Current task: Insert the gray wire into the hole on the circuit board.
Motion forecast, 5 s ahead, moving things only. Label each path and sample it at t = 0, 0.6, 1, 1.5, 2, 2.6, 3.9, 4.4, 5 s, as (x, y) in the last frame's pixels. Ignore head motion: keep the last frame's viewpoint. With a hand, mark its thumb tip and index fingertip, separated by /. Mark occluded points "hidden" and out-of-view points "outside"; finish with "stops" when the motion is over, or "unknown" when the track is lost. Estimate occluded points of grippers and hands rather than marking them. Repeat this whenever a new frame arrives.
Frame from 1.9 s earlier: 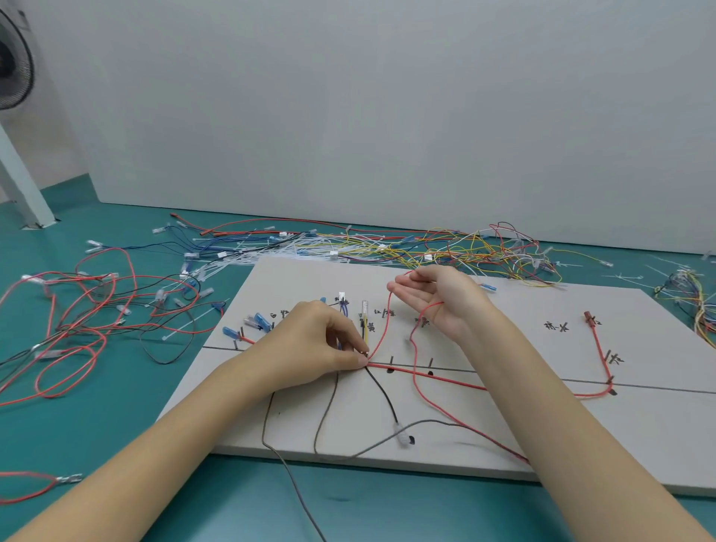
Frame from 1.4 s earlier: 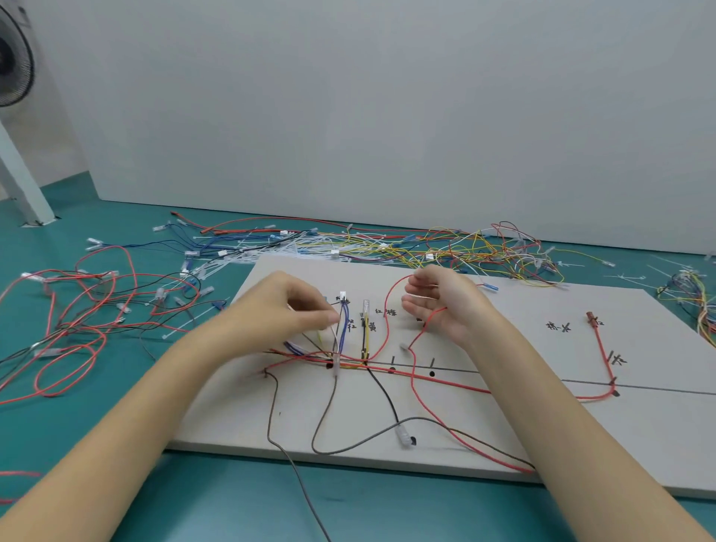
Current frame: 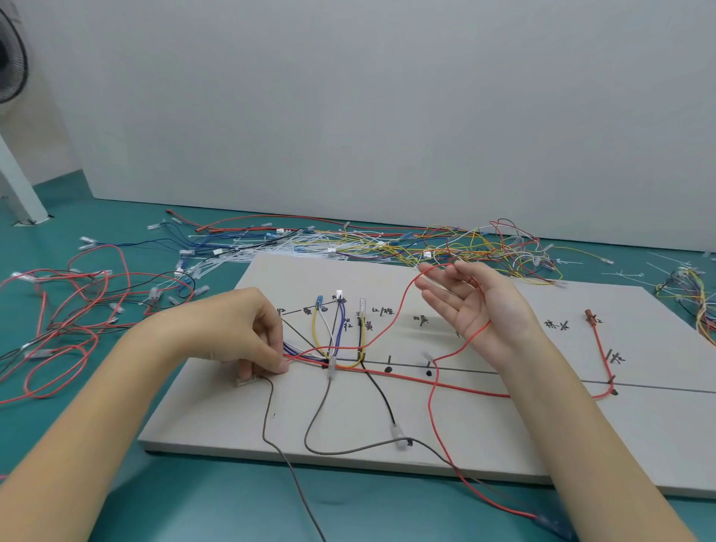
red and gray wire chain with connectors: (431, 268) (459, 230) (476, 228) (485, 228) (470, 218) (388, 282) (449, 335) (427, 272) (414, 313)
left hand: (289, 370)/(274, 364) (264, 358)/(265, 350) (267, 361)/(264, 351) (269, 358)/(262, 350) (270, 338)/(262, 331) (375, 331)/(366, 341) (300, 292)/(313, 298) (264, 355)/(264, 345) (253, 355)/(258, 359)
right hand: (451, 265)/(449, 274) (505, 242)/(464, 228) (508, 236)/(473, 218) (528, 229)/(497, 231) (500, 229)/(472, 218) (407, 207)/(367, 207) (400, 299)/(372, 316) (429, 270)/(413, 263) (420, 317)/(414, 315)

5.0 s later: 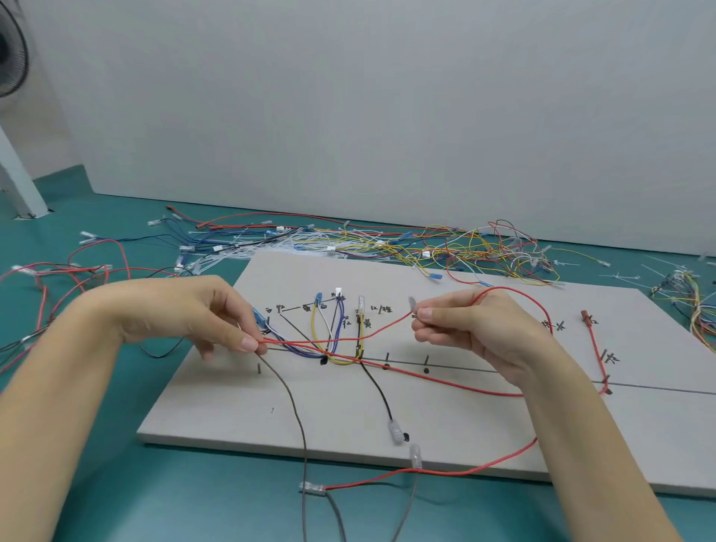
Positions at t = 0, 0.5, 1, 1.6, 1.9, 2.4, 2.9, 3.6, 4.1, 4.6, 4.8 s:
red and gray wire chain with connectors: (413, 311) (410, 340) (411, 336) (416, 329) (414, 320) (416, 337) (405, 338) (388, 317) (389, 320) (383, 322) (380, 320)
left hand: (252, 351)/(258, 354) (251, 375)/(243, 370) (253, 367)/(250, 364) (285, 364)/(262, 366) (332, 360)/(314, 357) (327, 343)/(341, 347) (362, 353)/(349, 354) (362, 351)/(374, 327) (358, 352)/(375, 324) (362, 352)/(377, 322) (360, 351)/(376, 315)
right hand: (418, 315)/(412, 313) (417, 348)/(415, 353) (419, 344)/(416, 349) (423, 336)/(421, 341) (423, 327)/(419, 330) (428, 346)/(424, 350) (413, 331)/(405, 333) (404, 300)/(388, 299) (394, 295)/(397, 318) (380, 298)/(389, 317) (366, 291)/(379, 309)

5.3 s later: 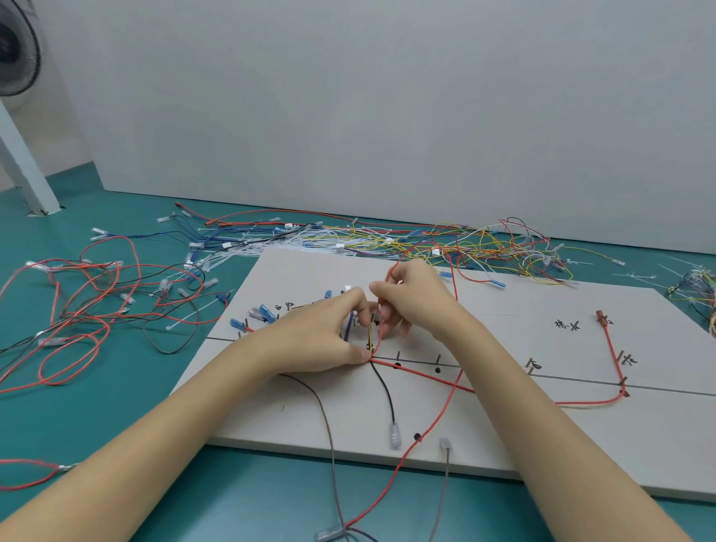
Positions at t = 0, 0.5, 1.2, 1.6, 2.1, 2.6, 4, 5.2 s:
red and gray wire chain with connectors: (383, 325) (378, 330) (377, 331) (386, 290) (383, 357) (366, 363) (430, 357) (436, 365)
left hand: (370, 352)/(362, 325) (372, 352)/(344, 302) (312, 296)/(311, 278) (337, 273)/(363, 281) (367, 316)/(380, 314) (362, 327)/(375, 342) (375, 335)/(380, 307) (389, 351)/(383, 309)
right hand: (377, 287)/(385, 299) (370, 291)/(373, 301) (350, 294)/(360, 299) (348, 304)/(342, 297) (334, 350)/(337, 355) (346, 328)/(377, 341) (493, 361)/(510, 372) (541, 384)/(575, 391)

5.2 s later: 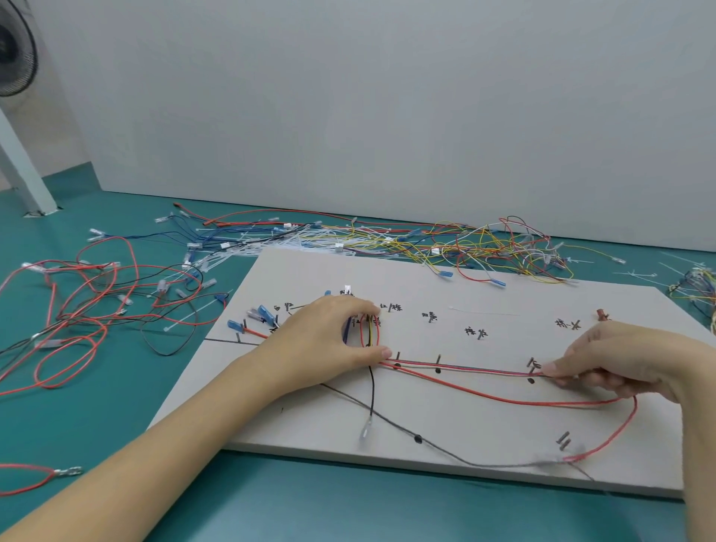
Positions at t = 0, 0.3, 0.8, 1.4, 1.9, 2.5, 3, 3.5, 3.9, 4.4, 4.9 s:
red and gray wire chain with connectors: (436, 365) (438, 368) (440, 367) (446, 371) (444, 372) (431, 367) (425, 364) (425, 364) (425, 364) (425, 366) (388, 364)
white wiring board with pegs: (459, 367) (459, 367) (459, 367) (459, 367) (459, 367) (459, 367) (459, 367) (459, 367) (459, 367) (460, 367) (422, 364)
left hand: (389, 351)/(382, 309) (391, 349)/(395, 310) (435, 419)/(433, 421) (408, 341)/(397, 345) (428, 356)/(451, 366) (366, 339)/(370, 375) (374, 336)/(380, 337) (374, 346)/(378, 344) (380, 346)/(381, 349) (375, 342)/(377, 348) (329, 338)/(332, 349)
right hand: (543, 384)/(577, 391) (550, 373)/(556, 378) (550, 374)/(552, 374) (551, 374)/(555, 374) (544, 368)/(550, 368) (543, 370)/(549, 371) (543, 372)/(547, 370) (550, 367)/(547, 363) (542, 354)/(531, 356) (531, 348)/(510, 351) (499, 350)/(480, 347)

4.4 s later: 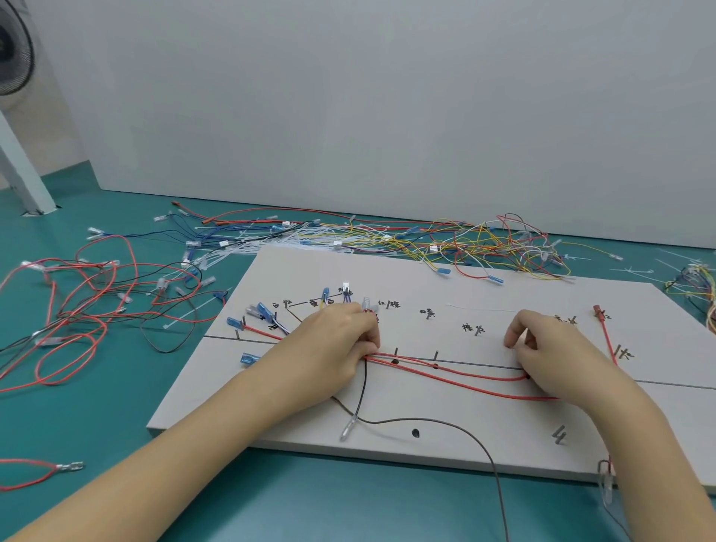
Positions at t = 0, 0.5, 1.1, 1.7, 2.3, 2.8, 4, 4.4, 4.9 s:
red and gray wire chain with connectors: (423, 361) (386, 360) (364, 353) (358, 350) stops
white wiring board with pegs: (456, 362) (419, 359) (389, 354) stops
left hand: (373, 338)/(375, 344) (328, 334)/(331, 345) (348, 328)/(357, 315) (478, 371)/(483, 358) (495, 364)/(494, 355) (496, 366)/(500, 354) (498, 367)/(514, 352) stops
right hand: (528, 344)/(506, 346) (496, 346)/(476, 343) (496, 360)/(490, 349) (508, 362)/(524, 358) (534, 357)/(526, 344) (530, 327)/(516, 317) (529, 329)/(527, 335) (527, 327)/(524, 330) (527, 314)/(524, 326)

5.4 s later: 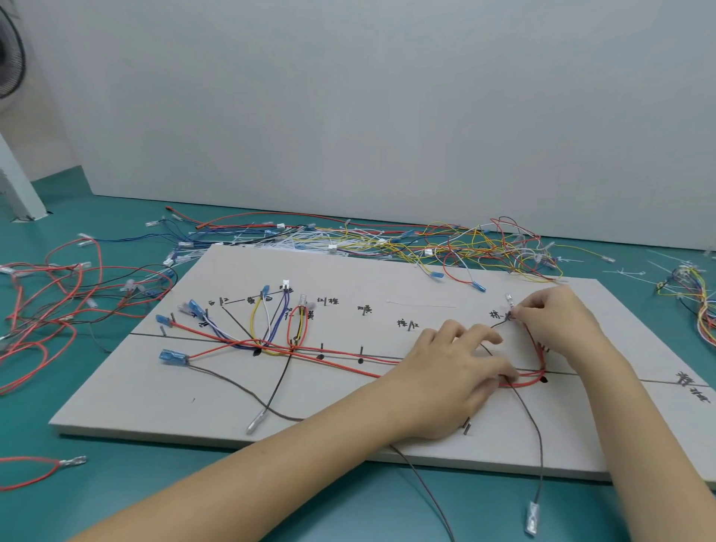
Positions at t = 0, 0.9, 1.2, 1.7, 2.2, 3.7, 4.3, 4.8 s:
red and gray wire chain with connectors: (354, 356) (353, 356) (354, 356) (353, 355) (353, 356) (349, 342) (352, 332) (356, 335)
left hand: (498, 374)/(515, 362) (476, 323)/(497, 310) (467, 313)/(478, 310) (455, 320)/(462, 324) (493, 371)/(500, 369) (486, 361)/(495, 366) (480, 361)/(489, 360) (341, 319)/(343, 325)
right hand: (513, 311)/(512, 321) (512, 308)/(510, 324) (512, 309)/(508, 322) (515, 316)/(502, 319) (510, 311)/(506, 318) (491, 306)/(495, 305) (471, 379)/(470, 375) (470, 383)/(473, 377)

